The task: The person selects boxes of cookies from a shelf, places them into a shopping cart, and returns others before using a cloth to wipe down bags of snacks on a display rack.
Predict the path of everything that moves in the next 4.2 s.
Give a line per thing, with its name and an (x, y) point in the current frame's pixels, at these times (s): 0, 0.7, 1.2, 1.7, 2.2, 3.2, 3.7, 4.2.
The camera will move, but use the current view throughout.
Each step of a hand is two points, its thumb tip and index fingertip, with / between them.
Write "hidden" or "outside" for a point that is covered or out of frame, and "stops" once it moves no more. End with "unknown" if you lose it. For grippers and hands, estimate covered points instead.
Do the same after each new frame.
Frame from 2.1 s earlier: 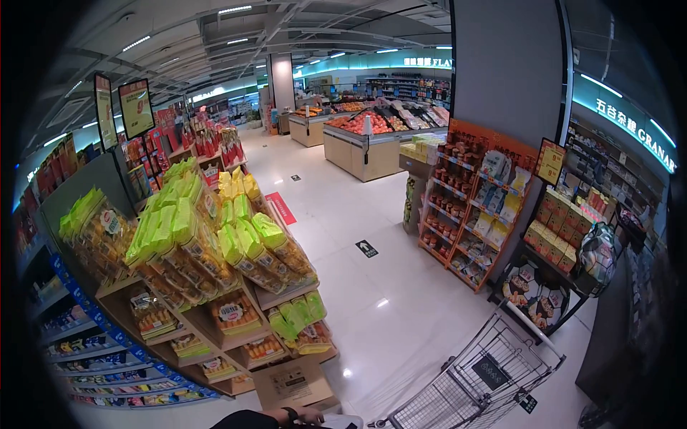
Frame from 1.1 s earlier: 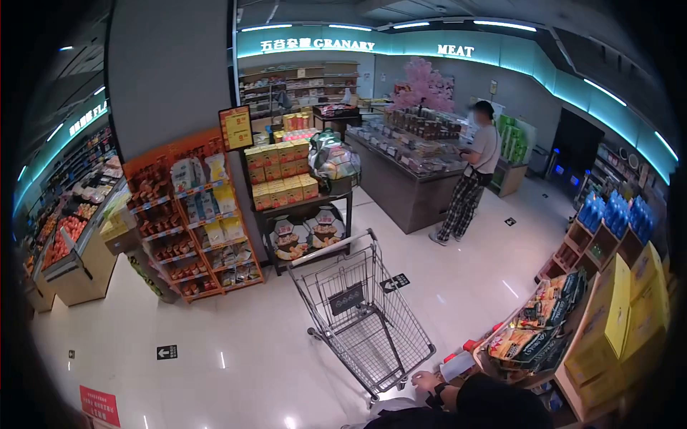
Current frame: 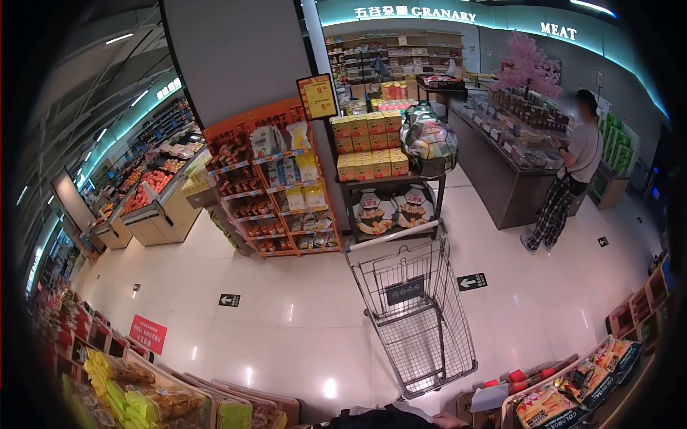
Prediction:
white cleaning cloth: hidden (279, 374) (264, 335) (249, 290) (232, 279) (181, 281) (151, 280) (131, 294)
left hand: (310, 423)/(309, 421) (277, 377)/(280, 361) (261, 336)/(259, 326) (243, 297)/(241, 294) (220, 287)/(219, 285) (177, 283)/(177, 284) (147, 281)/(151, 287) (126, 296)/(132, 300)
right hand: (431, 421)/(429, 421) (336, 360)/(340, 349) (271, 335)/(269, 328) (255, 286)/(255, 285) (242, 276)/(241, 265) (178, 276)/(181, 276) (148, 273)/(153, 274) (131, 285)/(133, 291)

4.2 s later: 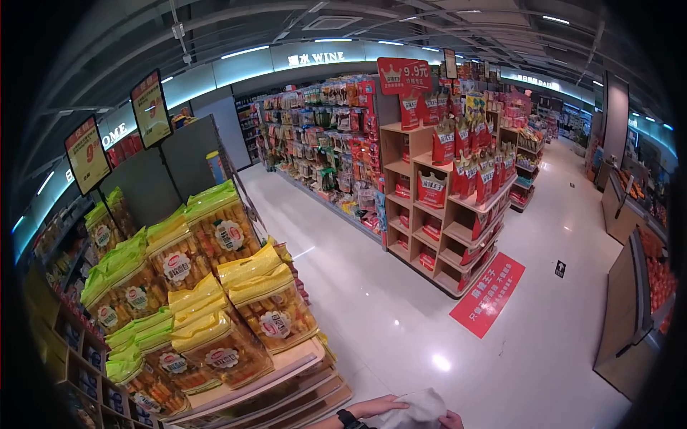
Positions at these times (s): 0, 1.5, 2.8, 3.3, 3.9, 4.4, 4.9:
white cleaning cloth: (419, 410) (504, 215) (514, 190) (503, 191) (510, 183) (513, 179) (518, 173)
left hand: (410, 403)/(410, 406) (493, 203)/(496, 203) (513, 191)/(511, 193) (501, 192)/(498, 195) (510, 184)/(508, 187) (517, 183)/(512, 180) (523, 178)/(518, 174)
right hand: (442, 416)/(434, 412) (518, 215)/(515, 213) (516, 186)/(513, 183) (505, 187)/(503, 185) (514, 185)/(510, 181) (516, 182)/(512, 178) (521, 176)/(517, 173)

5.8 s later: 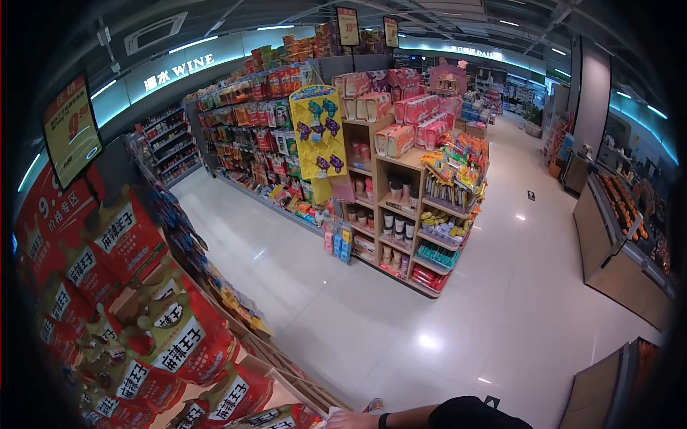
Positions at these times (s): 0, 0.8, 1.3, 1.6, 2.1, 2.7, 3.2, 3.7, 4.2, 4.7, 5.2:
white cleaning cloth: hidden hidden outside outside outside outside outside outside (424, 397) (469, 343) (465, 314)

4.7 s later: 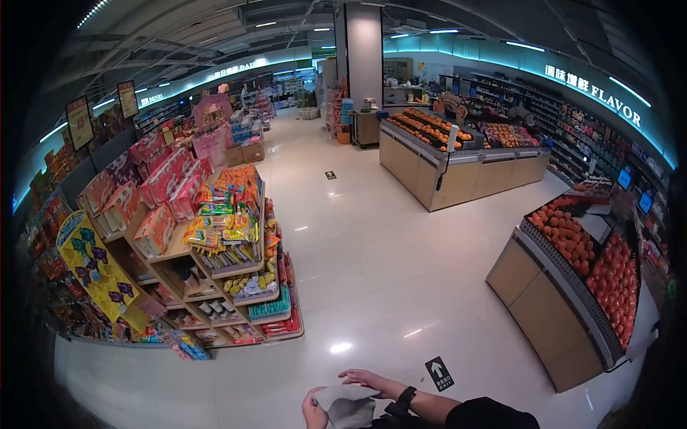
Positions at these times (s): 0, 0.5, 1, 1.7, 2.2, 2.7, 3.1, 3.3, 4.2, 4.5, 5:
white cleaning cloth: (347, 408) (323, 371) (303, 298) (305, 186) (284, 164) (292, 150) (272, 151) (266, 154) (264, 138) (275, 141) (274, 136)
orange sausage snack pack: hidden hidden hidden (253, 177) (253, 177) (250, 170) (249, 181) (249, 182) (266, 148) (274, 140) (265, 147)
left hand: (324, 403)/(323, 391) (304, 361)/(309, 362) (288, 299)/(295, 296) (283, 190)/(291, 183) (273, 162)/(276, 157) (259, 161)/(250, 159) (257, 169)/(250, 170) (257, 169)/(251, 171) (270, 134)/(266, 132) (277, 126)/(273, 124) (268, 132)/(261, 139)
right hand: (350, 377)/(340, 380) (334, 349)/(325, 355) (319, 290)/(312, 295) (322, 179)/(311, 184) (289, 165)/(286, 169) (296, 147)/(292, 148) (275, 149)/(272, 150) (268, 152)/(265, 153) (268, 137)/(264, 140) (272, 139)/(271, 144) (276, 138)/(270, 138)

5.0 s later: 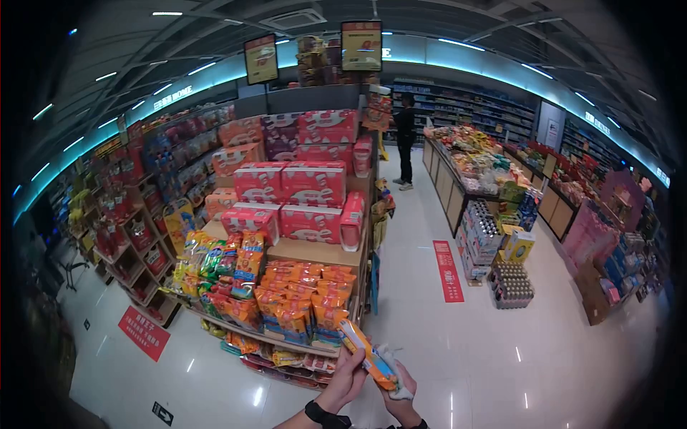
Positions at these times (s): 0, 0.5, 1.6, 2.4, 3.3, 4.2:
white cleaning cloth: (398, 378) (321, 348) (298, 362) (258, 383) (303, 361) (322, 382)
orange sausage snack pack: (367, 352) (320, 367) (256, 371) (248, 371) (287, 382) (299, 375)
left hand: (361, 354)/(359, 335) (302, 358)/(292, 341) (230, 376)/(225, 361) (222, 369)/(237, 354) (279, 365)/(280, 351) (291, 383)/(283, 365)
right hand: (376, 382)/(385, 364) (320, 369)/(311, 357) (297, 383)/(284, 371) (264, 404)/(250, 381) (299, 370)/(298, 359) (300, 385)/(307, 367)

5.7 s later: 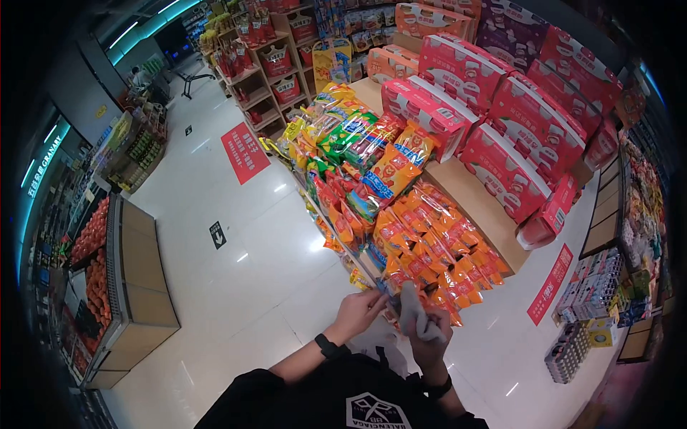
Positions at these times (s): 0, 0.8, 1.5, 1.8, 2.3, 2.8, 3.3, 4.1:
white cleaning cloth: (416, 316) (244, 258) (217, 198) (224, 152) (254, 115) hidden hidden (289, 111)
orange sausage snack pack: (395, 281) (336, 271) hidden hidden hidden hidden hidden hidden
yellow sausage snack pack: (331, 98) (331, 98) (331, 98) (331, 98) (331, 98) (331, 98) (331, 98) (317, 83)
left hand: (388, 304)/(380, 302) (238, 263)/(245, 259) (209, 202)/(213, 198) (218, 158)/(220, 155) (248, 113)/(255, 104) (310, 100)/(321, 98) (306, 93)/(321, 90) (315, 62)/(329, 69)
right hand: (407, 323)/(420, 313) (267, 238)/(259, 236) (224, 195)/(218, 192) (226, 139)/(229, 135) (253, 116)/(259, 116) (265, 116)/(277, 107) (272, 115)/(286, 111) (282, 116)/(293, 112)

